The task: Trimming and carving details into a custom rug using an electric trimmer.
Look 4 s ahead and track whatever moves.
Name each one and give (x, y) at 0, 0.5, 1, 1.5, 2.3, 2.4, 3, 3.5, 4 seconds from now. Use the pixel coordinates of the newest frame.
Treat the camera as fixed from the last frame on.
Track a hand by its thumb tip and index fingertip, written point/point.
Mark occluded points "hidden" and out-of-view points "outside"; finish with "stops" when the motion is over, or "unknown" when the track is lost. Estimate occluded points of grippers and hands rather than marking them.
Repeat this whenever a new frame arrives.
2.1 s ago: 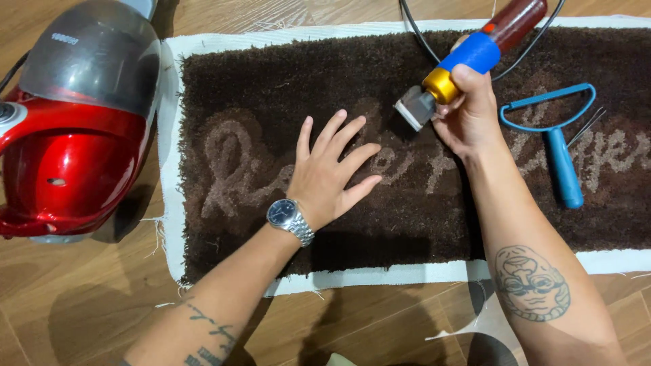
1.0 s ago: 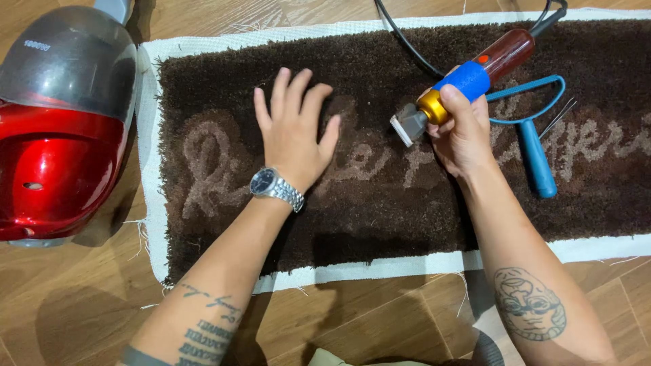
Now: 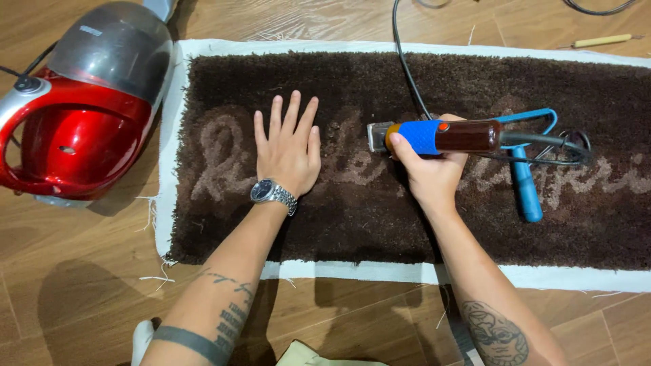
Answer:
electric trimmer with blue grip: (429, 137) (419, 132) (405, 127) (396, 117) (406, 108) (431, 98) (450, 97) (439, 87) (417, 79)
right hand: (386, 136)/(417, 137) (376, 133)/(406, 141) (369, 133)/(396, 136) (365, 125)/(383, 123) (383, 110)/(398, 95) (409, 94)/(431, 84) (430, 98)/(447, 98) (424, 82)/(434, 85) (400, 76)/(413, 77)

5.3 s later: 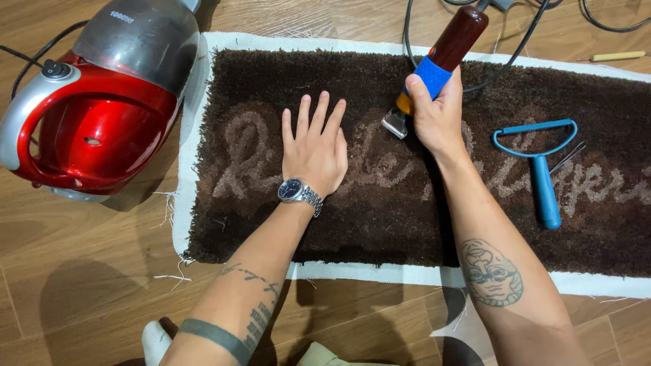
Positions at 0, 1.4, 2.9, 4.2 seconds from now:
electric trimmer with blue grip: (433, 74) (412, 83) (407, 88) (464, 75)
right hand: (412, 79)/(427, 55) (391, 92)/(397, 69) (387, 98)/(394, 72) (452, 69)/(458, 73)

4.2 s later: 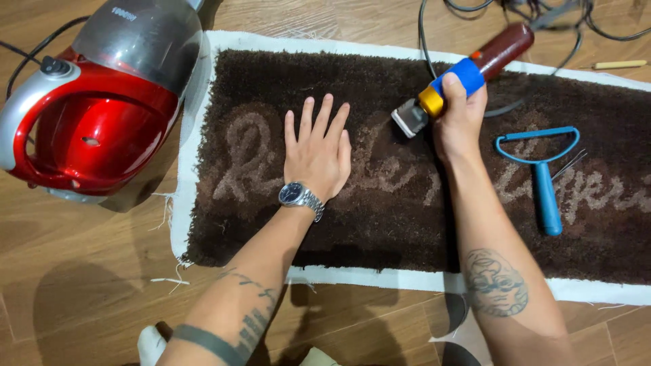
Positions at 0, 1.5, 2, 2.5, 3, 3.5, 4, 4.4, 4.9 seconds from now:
electric trimmer with blue grip: (466, 78) (433, 85) (429, 89) (431, 89) (426, 92) (474, 99) (450, 144) (431, 157) (426, 154)
left hand: (343, 134)/(346, 106) (346, 131)/(342, 118) (341, 128)/(342, 118) (340, 129)/(341, 119) (340, 128)/(341, 118) (341, 129)/(345, 111) (344, 133)/(358, 103) (337, 132)/(352, 103) (335, 133)/(350, 104)
right hand: (453, 72)/(460, 77) (401, 99)/(419, 92) (400, 102)/(415, 88) (396, 108)/(418, 91) (394, 108)/(411, 99) (452, 89)/(473, 86) (426, 131)/(468, 129) (388, 132)/(425, 151) (399, 128)/(431, 147)

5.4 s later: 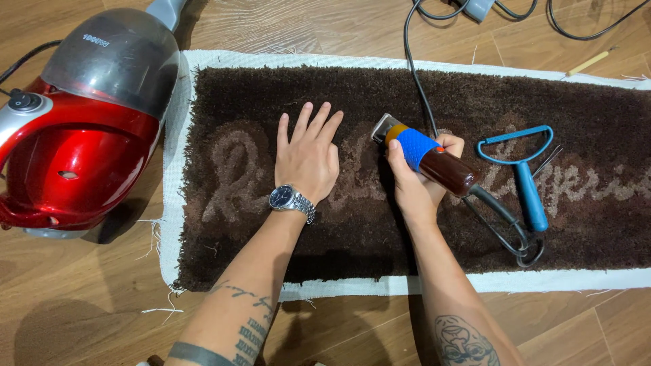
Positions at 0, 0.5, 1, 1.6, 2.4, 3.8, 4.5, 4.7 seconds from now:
electric trimmer with blue grip: (421, 151) (425, 144) (443, 132) (429, 124) (432, 114) (403, 89) (447, 70) (448, 67)
left hand: (326, 144)/(339, 114) (326, 144)/(340, 114) (328, 144)/(341, 114) (328, 144)/(339, 114) (327, 141)/(335, 111) (325, 140)/(328, 108) (372, 144)/(364, 119) (365, 138)/(362, 133)
right hand: (392, 138)/(429, 145) (392, 142)/(433, 133) (410, 133)/(446, 116) (402, 126)/(428, 109) (397, 118)/(422, 104) (383, 111)/(386, 83) (434, 74)/(442, 75) (453, 62)/(432, 66)

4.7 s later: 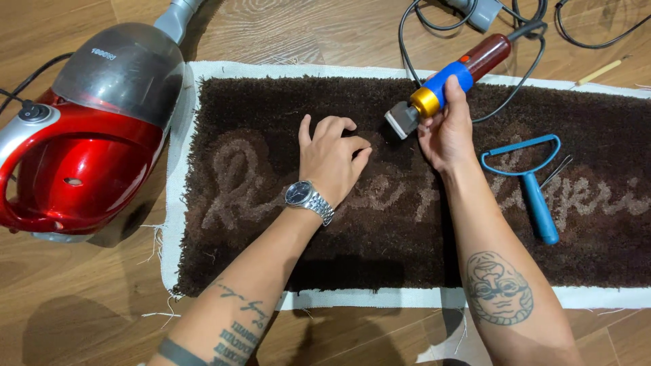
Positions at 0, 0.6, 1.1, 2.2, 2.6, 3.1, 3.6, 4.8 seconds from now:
electric trimmer with blue grip: (450, 82) (398, 66) (352, 60) (366, 69) (358, 76) (368, 86) (357, 92) (356, 107)
left hand: (367, 152)/(364, 147) (326, 148)/(322, 113) stops
right hand: (454, 79)/(434, 81) (394, 86)/(396, 82) (382, 96)/(378, 79) (388, 95)/(387, 80) (379, 98)/(381, 82) (386, 96)/(395, 92) (379, 103)/(390, 94) (383, 108)/(394, 105)

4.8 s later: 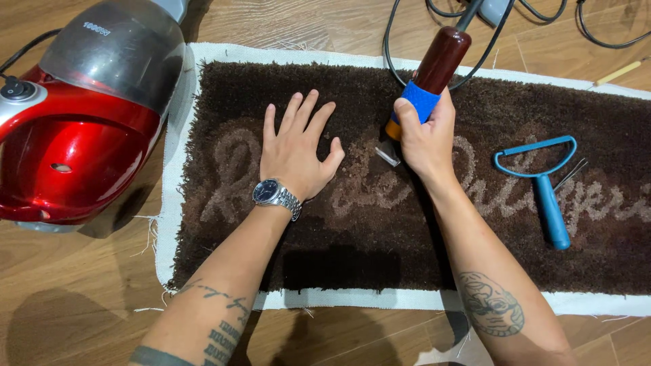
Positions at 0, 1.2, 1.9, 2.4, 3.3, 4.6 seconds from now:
electric trimmer with blue grip: (422, 97) (532, 96) (497, 314) hidden hidden hidden
red handheld vacuum cleaner with hose: (83, 110) (83, 110) (83, 110) (83, 110) (192, 308) (235, 236)
left hand: (334, 142)/(330, 105) (374, 144)/(368, 142) (87, 104)/(64, 112) (15, 137)/outside (48, 362)/(61, 300) (167, 236)/(136, 197)
right hand: (398, 102)/(410, 99) (489, 91)/(483, 100) (442, 194)/(470, 194) (428, 170)/(443, 170) outside (473, 198)/(470, 155)

